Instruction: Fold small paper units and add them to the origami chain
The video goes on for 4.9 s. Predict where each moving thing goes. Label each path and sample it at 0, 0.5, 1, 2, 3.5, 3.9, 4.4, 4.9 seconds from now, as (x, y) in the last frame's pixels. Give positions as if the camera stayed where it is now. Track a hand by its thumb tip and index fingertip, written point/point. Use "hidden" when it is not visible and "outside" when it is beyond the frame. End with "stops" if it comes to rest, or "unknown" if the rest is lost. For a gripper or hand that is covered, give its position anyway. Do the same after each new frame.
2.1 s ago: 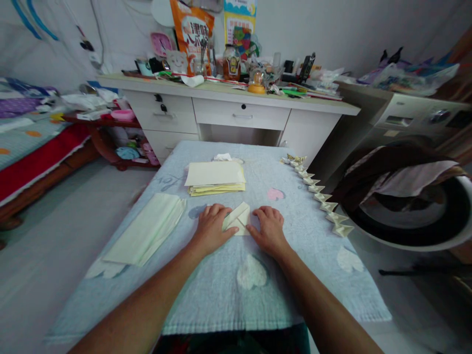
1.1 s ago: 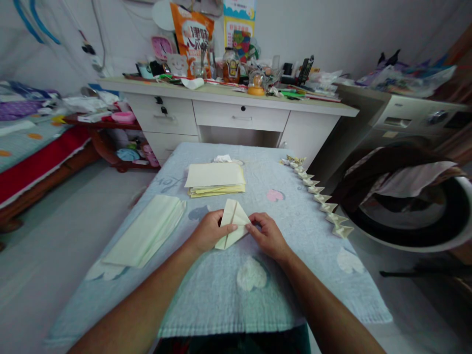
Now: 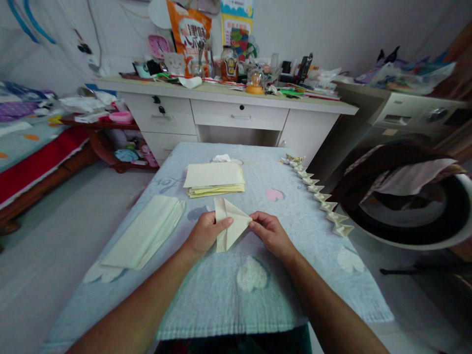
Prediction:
left hand: (235, 220)/(236, 221) (235, 221)/(236, 222) (236, 221)/(236, 223) (236, 221)/(235, 225) (231, 222)/(224, 202) (231, 231)/(234, 224) (230, 230)/(234, 226) (234, 235)/(235, 229)

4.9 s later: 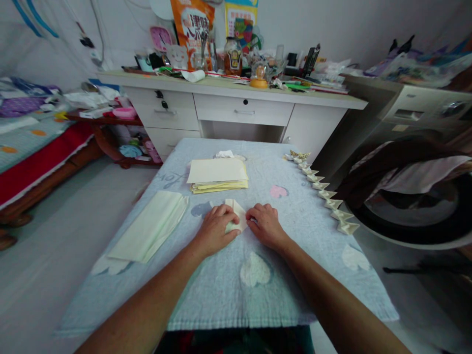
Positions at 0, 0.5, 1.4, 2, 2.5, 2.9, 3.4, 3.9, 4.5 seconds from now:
pale yellow folded paper: (237, 216) (236, 218) (239, 218) (235, 217) (232, 214) (237, 224) (239, 229) (243, 233) (246, 235)
left hand: (237, 231)/(238, 225) (237, 235)/(238, 225) (235, 236)/(238, 226) (238, 222)/(229, 192) (234, 210)/(224, 198) (226, 208)/(219, 193) (234, 216)/(234, 217) (238, 222)/(235, 220) (243, 229)/(240, 220)
right hand: (248, 221)/(247, 220) (244, 226)/(246, 220) (258, 214)/(252, 213) (249, 222)/(248, 220) (248, 213)/(247, 216) (249, 213)/(252, 219) (250, 212)/(248, 222) (248, 214)/(251, 223) (246, 217)/(249, 225)

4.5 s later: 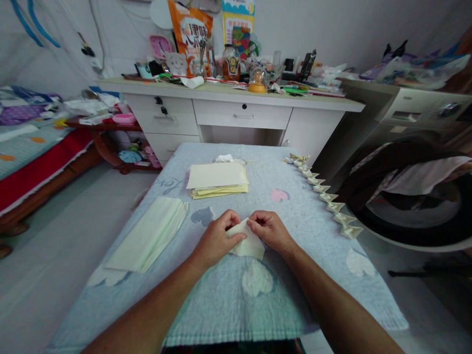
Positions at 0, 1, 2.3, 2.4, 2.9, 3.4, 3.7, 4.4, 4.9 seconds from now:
left hand: (244, 236)/(241, 226) (247, 236)/(246, 240) (247, 235)/(246, 240) (246, 233)/(246, 237) (240, 232)/(237, 216) (241, 232)/(244, 218) (240, 233)/(243, 220) (240, 235)/(243, 220) (239, 236)/(240, 224)
right hand: (247, 223)/(250, 230) (249, 222)/(251, 226) (251, 214)/(250, 226) (250, 216)/(250, 224) (248, 227)/(246, 225) (247, 230)/(239, 221) (248, 232)/(241, 225) (269, 246)/(265, 252) (253, 258)/(245, 240)

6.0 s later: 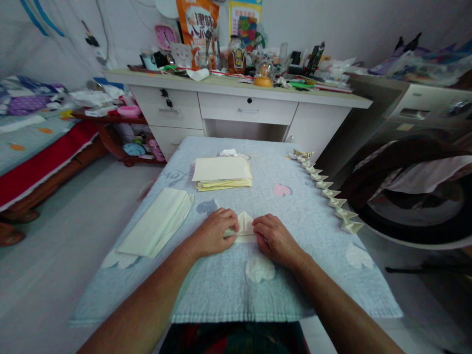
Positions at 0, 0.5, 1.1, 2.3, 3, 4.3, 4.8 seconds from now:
left hand: (232, 237)/(237, 234) (235, 235)/(243, 235) (237, 231)/(236, 235) (232, 227)/(227, 226) (225, 227)/(232, 230) (225, 230)/(225, 227) (223, 230)/(226, 228)
right hand: (258, 235)/(252, 237) (253, 236)/(246, 236) (252, 228)/(251, 232) (257, 225)/(262, 228) (256, 228)/(252, 233) (257, 228)/(264, 220) (270, 228)/(271, 219)

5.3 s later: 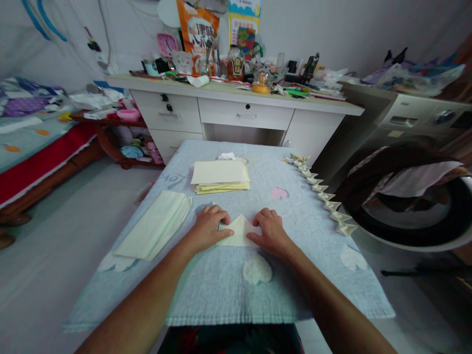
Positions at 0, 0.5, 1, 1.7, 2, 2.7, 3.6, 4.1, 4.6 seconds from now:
pale yellow folded paper: (240, 233) (241, 218) (248, 218) (244, 217) (241, 224) (247, 223) stops
left hand: (232, 232)/(228, 226) (237, 221)/(237, 215) (248, 226)/(246, 218) (238, 227)/(242, 218) (224, 232)/(232, 232) (238, 230)/(238, 235) (234, 224)/(232, 228) stops
right hand: (249, 235)/(254, 227) (256, 217)/(258, 208) (248, 222)/(243, 220) (252, 225)/(251, 223) (254, 235)/(247, 230) (261, 231)/(259, 232) (260, 221)/(264, 225) stops

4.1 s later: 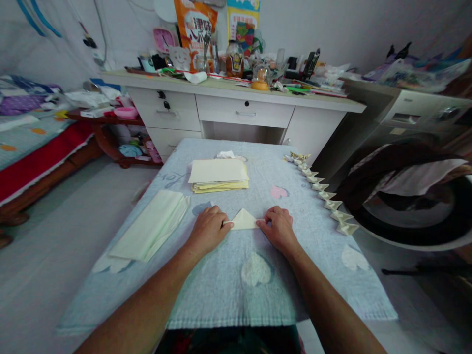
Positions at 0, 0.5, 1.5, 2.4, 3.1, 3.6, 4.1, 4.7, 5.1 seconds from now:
left hand: (232, 224)/(227, 228) (232, 224)/(226, 227) (231, 225)/(228, 225) (238, 238)/(247, 229) (240, 245)/(250, 230) (238, 244)/(247, 231) (236, 252)/(238, 226) (224, 263)/(225, 231) (239, 256)/(238, 230)
right hand: (259, 221)/(263, 225) (259, 221)/(263, 226) (260, 220)/(264, 225) (261, 222)/(265, 224) (268, 215)/(265, 209) (251, 225)/(248, 224) (247, 225)/(248, 224) (243, 226)/(248, 222) (236, 224)/(247, 219)

